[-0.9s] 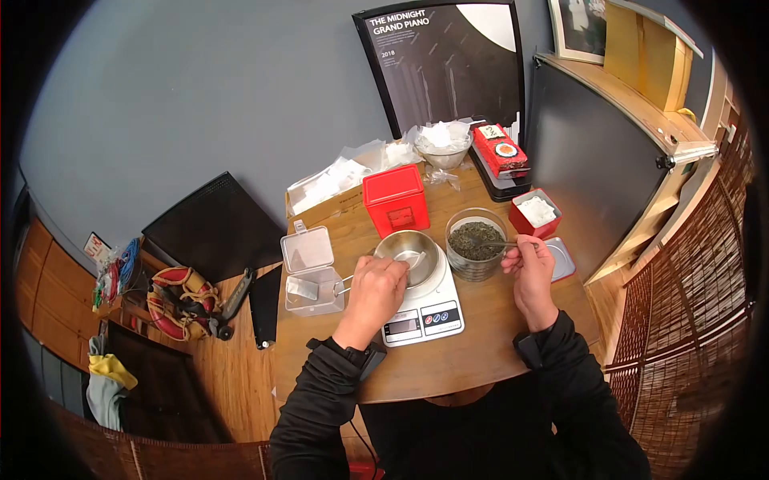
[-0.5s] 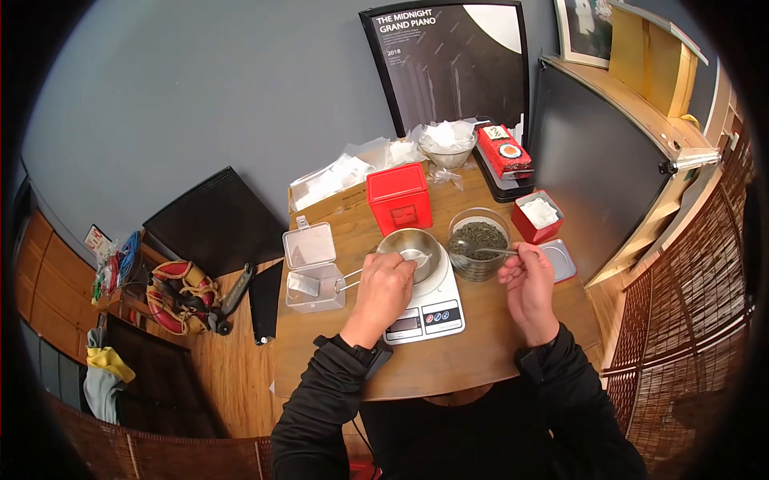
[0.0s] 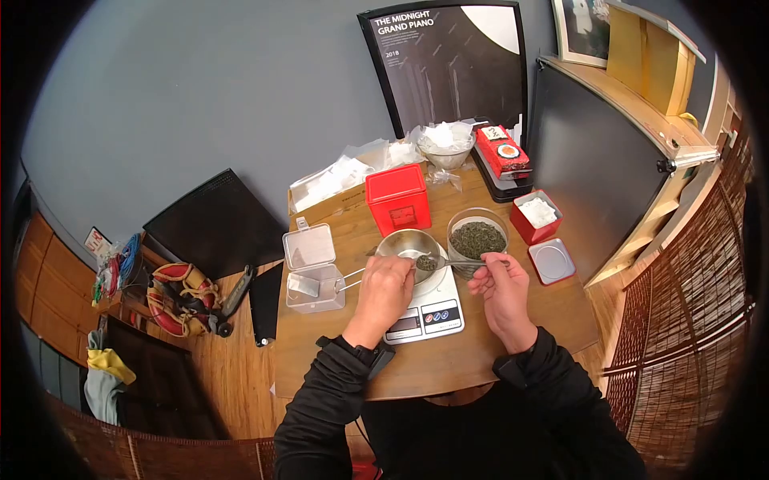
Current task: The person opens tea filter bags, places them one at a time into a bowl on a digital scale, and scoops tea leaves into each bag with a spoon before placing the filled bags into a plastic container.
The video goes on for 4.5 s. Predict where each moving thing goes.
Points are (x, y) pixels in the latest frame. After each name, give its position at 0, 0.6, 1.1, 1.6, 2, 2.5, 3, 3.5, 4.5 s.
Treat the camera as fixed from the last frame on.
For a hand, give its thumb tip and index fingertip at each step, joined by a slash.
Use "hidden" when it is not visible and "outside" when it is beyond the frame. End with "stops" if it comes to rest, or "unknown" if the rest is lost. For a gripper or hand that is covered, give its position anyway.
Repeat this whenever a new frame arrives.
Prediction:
metal spoon: (455, 262) (440, 252) (427, 246) (428, 248) (447, 240) (496, 242) (492, 249) (501, 245) (443, 253)
left hand: (410, 272)/(412, 267) (408, 269)/(411, 253) (404, 264)/(407, 247) (402, 265)/(402, 246) (397, 261)/(393, 240) (388, 257)/(378, 238) (397, 266)/(390, 246) (400, 269)/(394, 250) (402, 270)/(397, 251)
right hand: (492, 257)/(485, 257) (455, 245)/(453, 245) (429, 241)/(432, 240) (433, 244)/(433, 242) (468, 241)/(457, 236) (507, 241)/(499, 240) (505, 251)/(495, 254) (534, 237)/(519, 240) (474, 240)/(463, 243)

